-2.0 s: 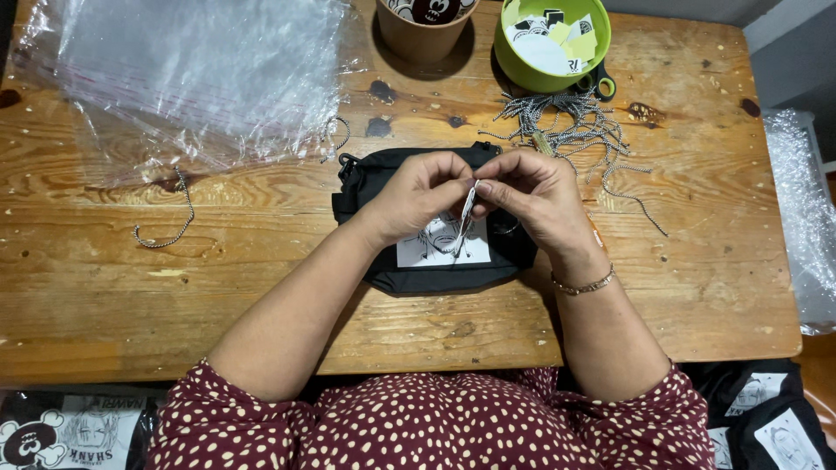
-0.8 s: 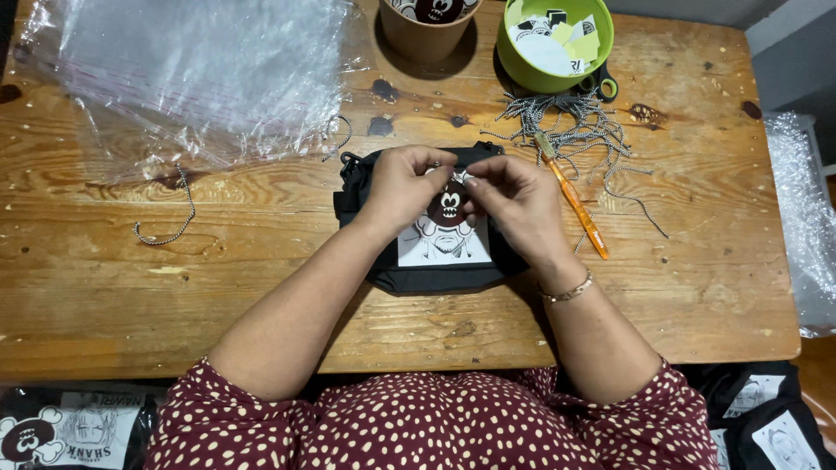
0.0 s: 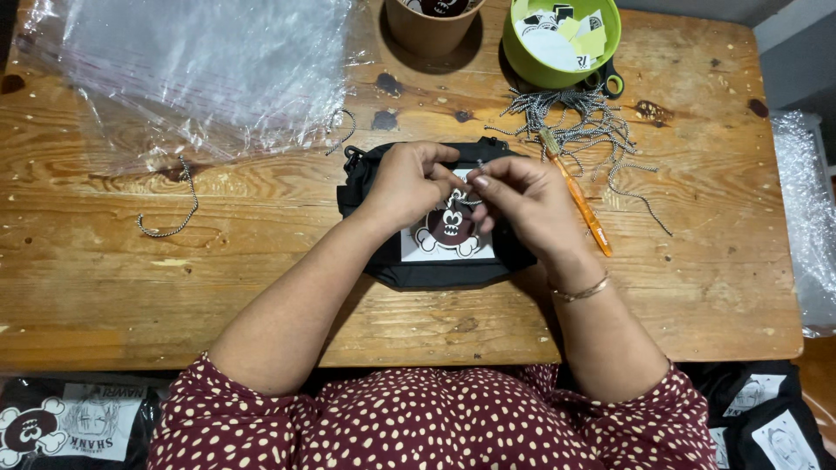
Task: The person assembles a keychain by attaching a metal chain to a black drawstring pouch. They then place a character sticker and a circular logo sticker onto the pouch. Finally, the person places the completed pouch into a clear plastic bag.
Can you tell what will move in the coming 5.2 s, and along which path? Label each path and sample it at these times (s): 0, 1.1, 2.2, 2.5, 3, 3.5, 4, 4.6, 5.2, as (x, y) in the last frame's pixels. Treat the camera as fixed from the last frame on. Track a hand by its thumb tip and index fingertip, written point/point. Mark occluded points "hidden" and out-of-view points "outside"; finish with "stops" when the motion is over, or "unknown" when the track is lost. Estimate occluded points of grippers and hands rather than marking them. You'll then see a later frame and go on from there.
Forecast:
skull and crossbones tag: (451, 225) (457, 239) (445, 234) (446, 242) (461, 237) (458, 224) (470, 221) stops
metal ball chain: (469, 183) (465, 190) (447, 209) (446, 208) (459, 193) (472, 177) (477, 180) (479, 174) (478, 173)
left hand: (451, 189)/(462, 162) (460, 195)/(456, 157) (444, 172)/(456, 118) (434, 157)/(437, 104) (453, 166)/(455, 124) (471, 168)/(480, 134) (462, 179)/(460, 148) (462, 151)/(486, 136) (485, 146)/(476, 149)
right hand: (478, 182)/(475, 181) (473, 185)/(462, 181) (451, 215)/(445, 199) (453, 216)/(452, 212) (471, 201)/(452, 182) (470, 187)/(470, 161) (479, 186)/(479, 190) (475, 175)/(478, 186) (477, 179)/(474, 183)

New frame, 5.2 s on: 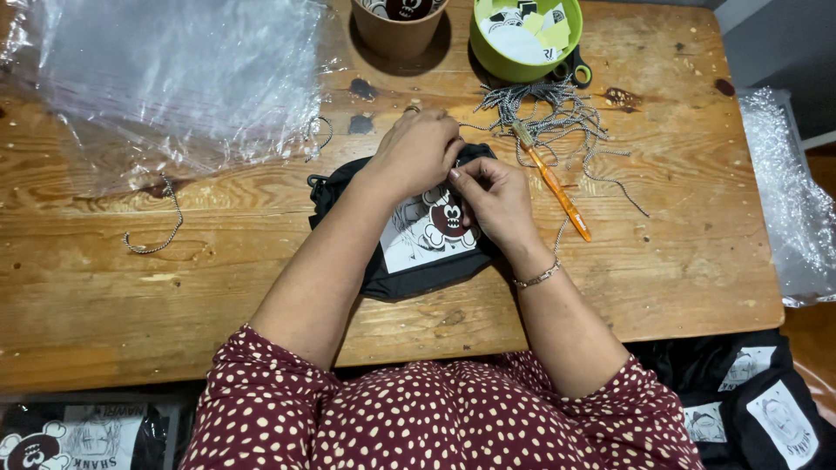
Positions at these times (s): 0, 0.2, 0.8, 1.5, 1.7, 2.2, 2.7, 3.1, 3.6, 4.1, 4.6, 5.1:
skull and crossbones tag: (451, 217) (451, 217) (452, 219) (452, 213) (453, 212) (456, 211) (455, 210) (457, 210) (459, 206) (462, 202) (465, 209) (470, 208)
metal ball chain: (455, 168) (457, 166) (461, 168) (463, 159) (465, 159) (471, 157) (469, 158) (467, 157) (470, 154) (471, 149) stops
left hand: (459, 142)/(451, 145) (460, 142)/(447, 147) (460, 148)/(453, 157) (451, 160)/(460, 170) (452, 164)/(460, 168) (455, 161)/(460, 165) (451, 164)/(462, 163) (458, 169)/(461, 162) (453, 157)/(466, 156) (466, 150)/(470, 141) stops
right hand: (454, 175)/(451, 178) (455, 173)/(452, 177) (459, 174)/(456, 178) (463, 166)/(460, 176) (462, 165)/(460, 175) (470, 164)/(465, 173) (470, 163)/(464, 173) (469, 164)/(463, 174) (474, 161)/(466, 173) (471, 156)/(467, 162) (472, 152)/(467, 146) (478, 147)/(476, 147)

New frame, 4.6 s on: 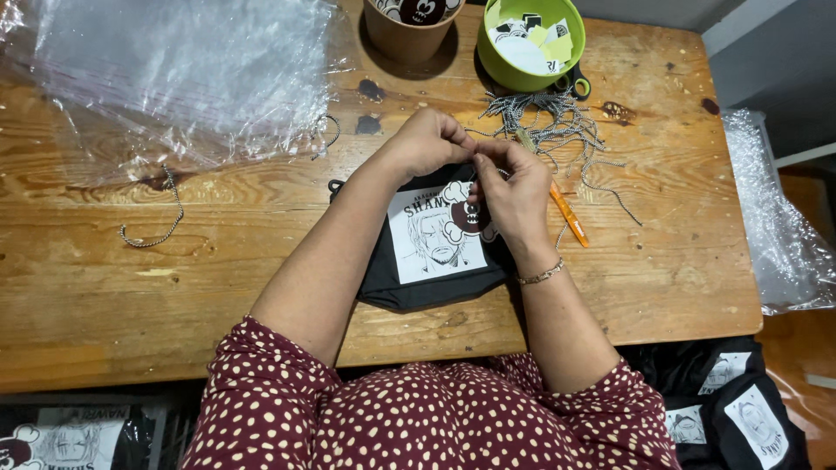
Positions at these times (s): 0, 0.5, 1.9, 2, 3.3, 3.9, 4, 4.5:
left hand: (474, 156)/(477, 149) (475, 157)/(477, 150) (470, 146)/(474, 144) (469, 145)/(474, 143) (470, 145)/(466, 143) (466, 145)/(471, 137) stops

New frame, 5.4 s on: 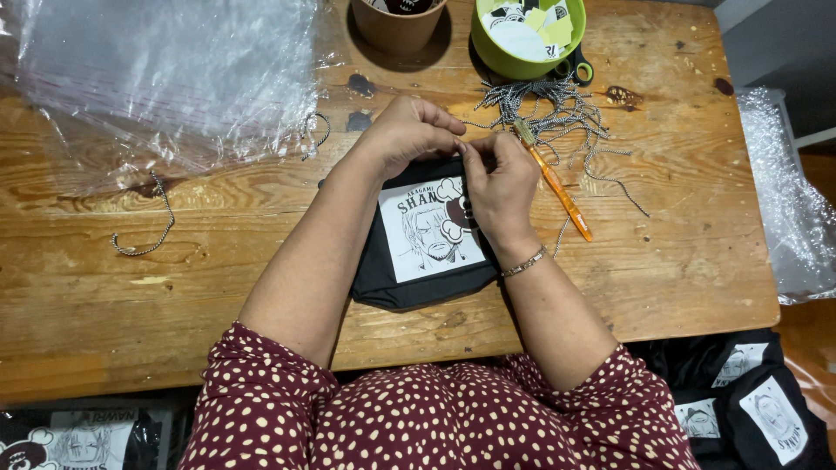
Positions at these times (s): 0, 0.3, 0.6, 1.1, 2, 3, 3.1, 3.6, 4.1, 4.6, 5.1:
left hand: (462, 148)/(464, 127) (464, 149)/(463, 126) (464, 147)/(467, 127) (460, 144)/(463, 127) (463, 145)/(466, 128) (465, 142)/(469, 129) (466, 144)/(469, 133) (462, 150)/(459, 146) (465, 145)/(461, 143) (464, 145)/(466, 144) (465, 151)/(466, 150)

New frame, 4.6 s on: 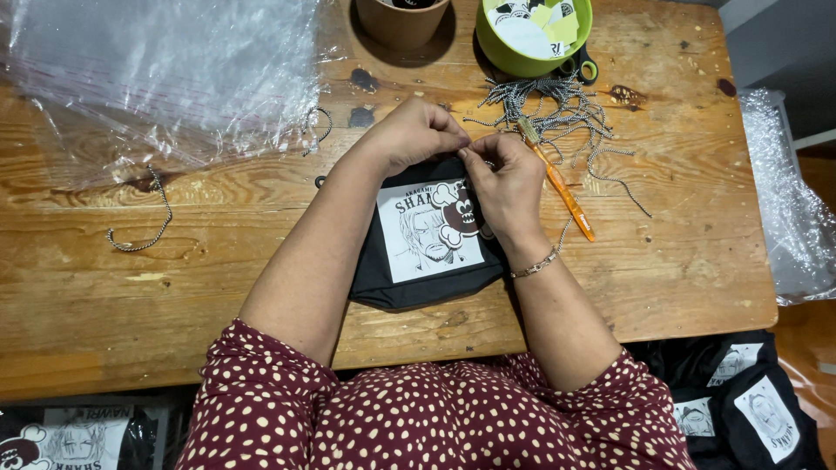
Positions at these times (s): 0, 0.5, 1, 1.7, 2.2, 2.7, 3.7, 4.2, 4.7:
skull and crossbones tag: (462, 214) (463, 214) (468, 215) (466, 216) (455, 222) (445, 218) (474, 212) stops
metal ball chain: (466, 148) (466, 150) (469, 154) (474, 158) (473, 159) (473, 162) (479, 157) (487, 156) (489, 156)
left hand: (468, 143)/(469, 142) (468, 149)/(469, 148) (470, 129)/(469, 135) (473, 137)/(477, 139) (474, 140)/(481, 136) (475, 141)/(483, 134) (481, 135)/(490, 122) (484, 148)/(486, 141) (485, 157)/(486, 150)
right hand: (462, 152)/(469, 150) (469, 157)/(467, 148) (470, 165)/(477, 153) (471, 187)/(473, 174) (452, 206)/(444, 196) (427, 209)/(430, 206) (482, 147)/(480, 151) (493, 148)/(491, 151) (493, 147)/(493, 147)

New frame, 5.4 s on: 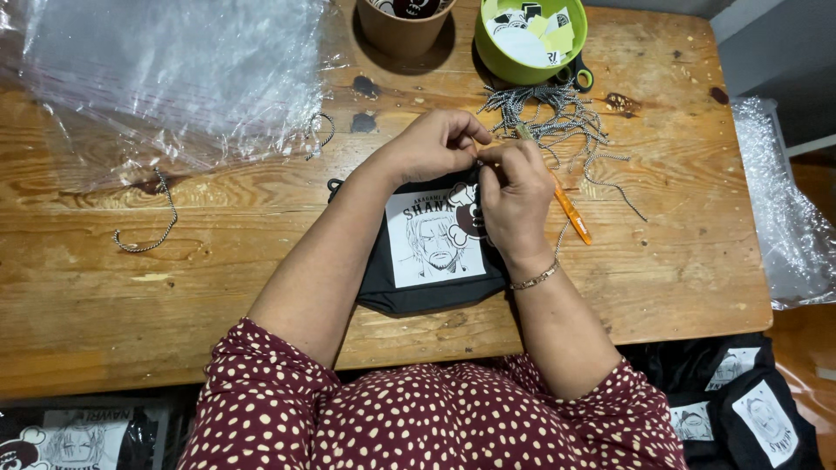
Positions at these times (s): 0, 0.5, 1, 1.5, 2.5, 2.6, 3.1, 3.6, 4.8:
left hand: (472, 158)/(491, 145) (479, 151)/(489, 138) (472, 147)/(483, 133) (470, 156)/(481, 136) (489, 159)/(489, 134) (486, 155)/(485, 138) (477, 162)/(477, 158) stops
right hand: (488, 162)/(479, 154) (479, 169)/(472, 163) (471, 174)/(474, 167) (482, 161)/(495, 149) (476, 167)/(475, 161) (478, 162)/(478, 157) (482, 159)/(483, 153) (482, 159)/(485, 152) (477, 167)/(489, 152)

